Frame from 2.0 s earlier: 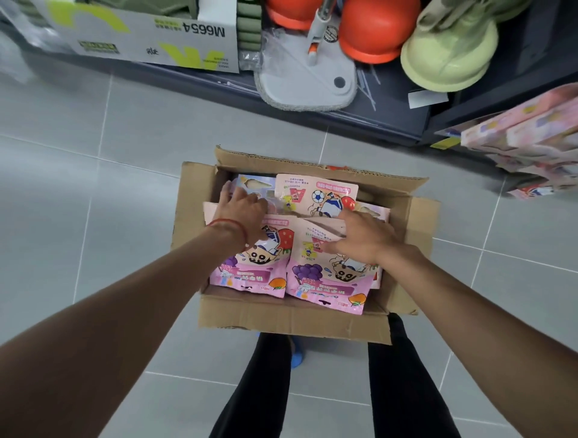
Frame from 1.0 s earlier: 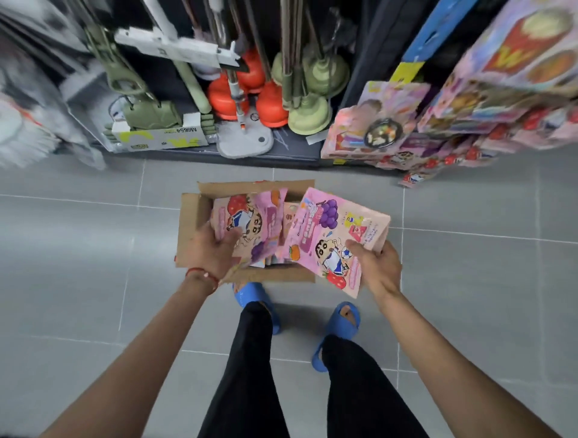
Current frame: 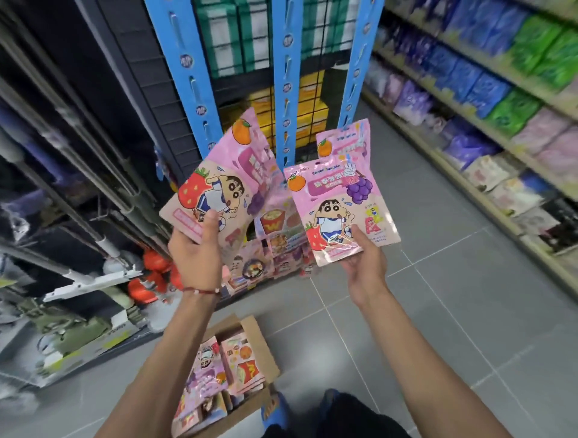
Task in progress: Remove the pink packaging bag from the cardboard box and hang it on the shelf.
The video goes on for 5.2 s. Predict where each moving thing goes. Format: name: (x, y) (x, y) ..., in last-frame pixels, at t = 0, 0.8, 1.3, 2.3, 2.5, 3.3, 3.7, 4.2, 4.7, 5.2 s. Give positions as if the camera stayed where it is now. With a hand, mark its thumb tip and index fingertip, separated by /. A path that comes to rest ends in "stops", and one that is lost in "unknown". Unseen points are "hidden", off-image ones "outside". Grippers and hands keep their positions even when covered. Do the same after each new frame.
pink cartoon snack pouch: (226, 185) (284, 138) (283, 141) (280, 150) (280, 151) (282, 152) (286, 151) stops
pink cartoon snack pouch: (341, 206) (351, 139) (345, 149) (344, 144) (345, 147) (347, 142) (347, 148) (353, 144) (353, 149) (347, 157)
left hand: (211, 210)/(212, 210) (273, 156)/(272, 156) (270, 162)/(271, 159) (268, 169)/(262, 167) (267, 170)/(261, 169) (269, 170)/(264, 169) (273, 172)/(268, 169) (275, 166)/(272, 163) (281, 168)/(280, 165) (279, 170)/(276, 166)
right hand: (346, 231)/(354, 224) (372, 154)/(371, 152) (364, 161)/(362, 159) (365, 157)/(363, 154) (366, 158)/(363, 155) (368, 155)/(368, 153) (369, 160)/(368, 158) (381, 155)/(381, 153) (382, 159)/(384, 156) (372, 168)/(371, 167)

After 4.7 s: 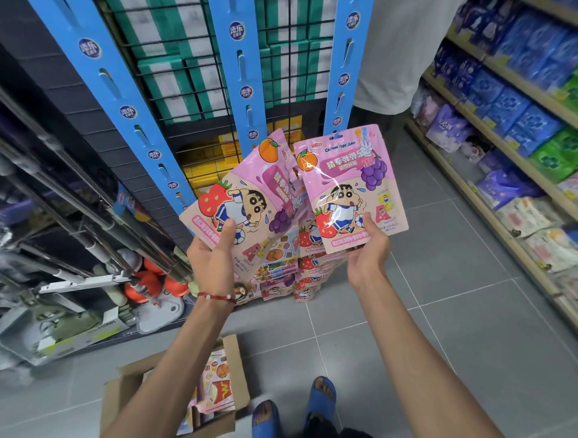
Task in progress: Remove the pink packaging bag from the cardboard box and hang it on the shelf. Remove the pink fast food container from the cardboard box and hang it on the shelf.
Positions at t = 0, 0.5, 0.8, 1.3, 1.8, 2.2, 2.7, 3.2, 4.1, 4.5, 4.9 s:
pink cartoon snack pouch: (248, 200) (245, 200) (239, 198) (248, 198) (301, 152) (323, 147) (321, 163) (345, 161) hidden hidden hidden
pink cartoon snack pouch: (350, 188) (343, 194) (337, 195) (349, 187) (349, 187) (349, 187) (349, 187) (349, 187) hidden hidden hidden
left hand: (231, 222)/(231, 218) (227, 224)/(226, 219) (219, 223)/(219, 218) (226, 226)/(228, 219) (291, 190)/(286, 177) (320, 185)/(309, 177) (320, 198)/(311, 190) (321, 246)/(307, 236) outside outside outside
right hand: (359, 215)/(366, 210) (350, 222)/(352, 218) (336, 233)/(335, 235) (298, 244)/(293, 244) (348, 229)/(341, 226) (369, 214)/(360, 214) (377, 215)/(370, 213) (351, 242)/(345, 237) (129, 400)/(122, 399) (113, 389)/(107, 390) (116, 411)/(115, 409)

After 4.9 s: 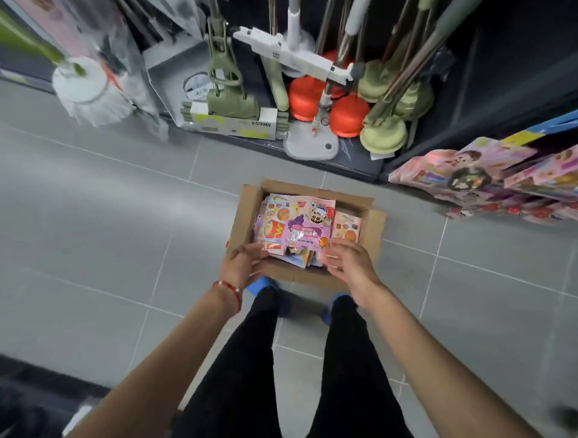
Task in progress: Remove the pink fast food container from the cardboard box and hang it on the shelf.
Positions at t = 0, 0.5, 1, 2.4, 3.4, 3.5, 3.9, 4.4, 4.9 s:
pink cartoon snack pouch: (310, 223) (310, 223) (308, 225) (309, 244) (389, 248) (396, 251) (453, 269) outside outside
purple fast food candy box: (274, 219) (274, 219) (274, 219) (279, 215) (317, 237) (323, 237) (369, 223) (525, 193) outside
left hand: (262, 254)/(265, 249) (265, 248)/(268, 246) (278, 225)/(264, 226) (279, 234)/(264, 227) (306, 238)/(304, 237) (315, 234)/(311, 234) (361, 215)/(359, 227) (536, 169)/(522, 174) outside
right hand: (331, 247)/(327, 243) (323, 240)/(323, 237) (307, 207)/(320, 209) (317, 234)/(324, 235) (400, 255)/(398, 250) (414, 265)/(416, 257) (469, 307)/(459, 283) outside outside

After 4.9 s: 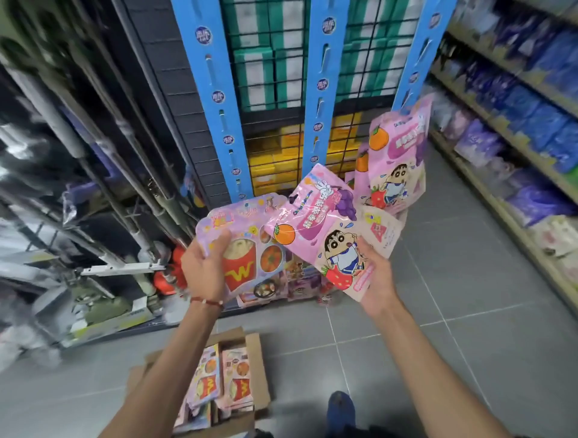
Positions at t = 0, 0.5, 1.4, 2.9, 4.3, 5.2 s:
pink cartoon snack pouch: (334, 231) (361, 179) (426, 112) (408, 130) stops
purple fast food candy box: (248, 246) (276, 178) (306, 151) (290, 247) (305, 230) (305, 238)
left hand: (228, 234)/(227, 232) (263, 160)/(262, 164) (292, 118)/(290, 130) (267, 228)/(265, 229) (289, 202)/(285, 201) (289, 210)/(284, 214)
right hand: (352, 241)/(346, 235) (393, 191)/(382, 186) (443, 131)/(428, 131) (342, 252)/(339, 250) (335, 238)/(330, 239) (333, 236)/(327, 237)

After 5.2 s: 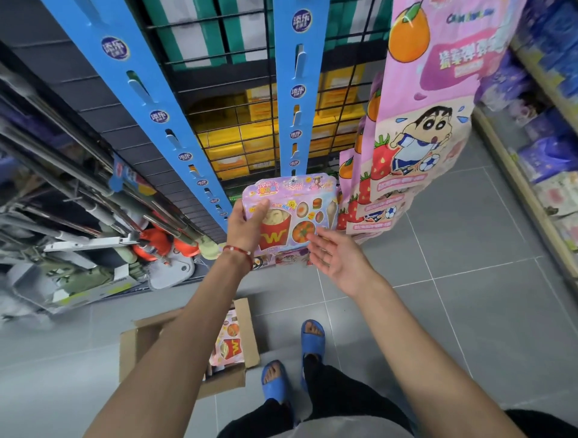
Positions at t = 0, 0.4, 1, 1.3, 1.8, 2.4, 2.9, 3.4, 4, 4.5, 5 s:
purple fast food candy box: (291, 213) (303, 212) stops
purple-blue fast food candy box: (198, 336) (198, 336) (198, 336) (198, 336) (198, 336) (190, 336) (189, 348) (189, 338) (179, 289) (193, 251) (285, 215)
pink fast food candy box: hidden (166, 351) (166, 351) (166, 351) (166, 351) (164, 358) (156, 371) (120, 373) (66, 316) (58, 255) (100, 251)
left hand: (265, 198)/(260, 200) (239, 243)/(229, 233) (79, 414)/(79, 406) (77, 433)/(75, 427) (157, 391)/(158, 395) (174, 362)/(175, 381) (166, 377)/(163, 389) (124, 393)/(110, 392) (42, 347)/(36, 345) outside (27, 305)/(36, 293)
right hand: (319, 230)/(313, 229) (284, 252)/(278, 254) (135, 374)/(131, 375) (133, 379)/(135, 379) (185, 352)/(184, 350) (183, 350)/(208, 332) (188, 345)/(202, 345) (188, 348)/(193, 345) (174, 322)/(180, 299) (192, 277)/(207, 259) (282, 239)/(286, 223)

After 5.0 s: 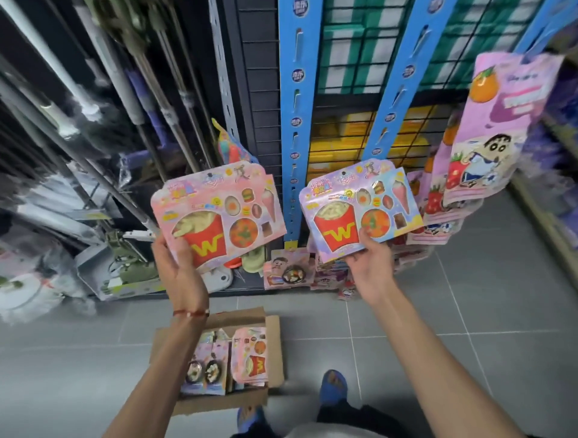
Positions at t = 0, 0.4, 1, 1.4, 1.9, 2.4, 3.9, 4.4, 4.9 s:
purple-blue fast food candy box: (360, 210) (368, 218) (384, 202) (379, 201) (379, 201) (376, 207) (361, 221) stops
pink fast food candy box: (219, 215) (242, 227) (273, 220) (271, 220) (270, 224) (285, 225) (368, 169) (366, 169) (364, 182)
left hand: (178, 237)/(179, 232) (199, 248)/(198, 242) (235, 232)/(230, 227) (232, 232)/(230, 226) (233, 237)/(229, 233) (247, 237)/(243, 231) (337, 163)/(332, 156) (334, 160)/(330, 155) (328, 179)/(328, 172)
right hand: (356, 229)/(357, 220) (360, 238)/(361, 229) (373, 218)/(371, 212) (368, 220)/(368, 214) (367, 220)/(369, 214) (353, 228)/(349, 227) (403, 227)/(400, 220) (402, 220)/(399, 218) (399, 220)/(391, 221)

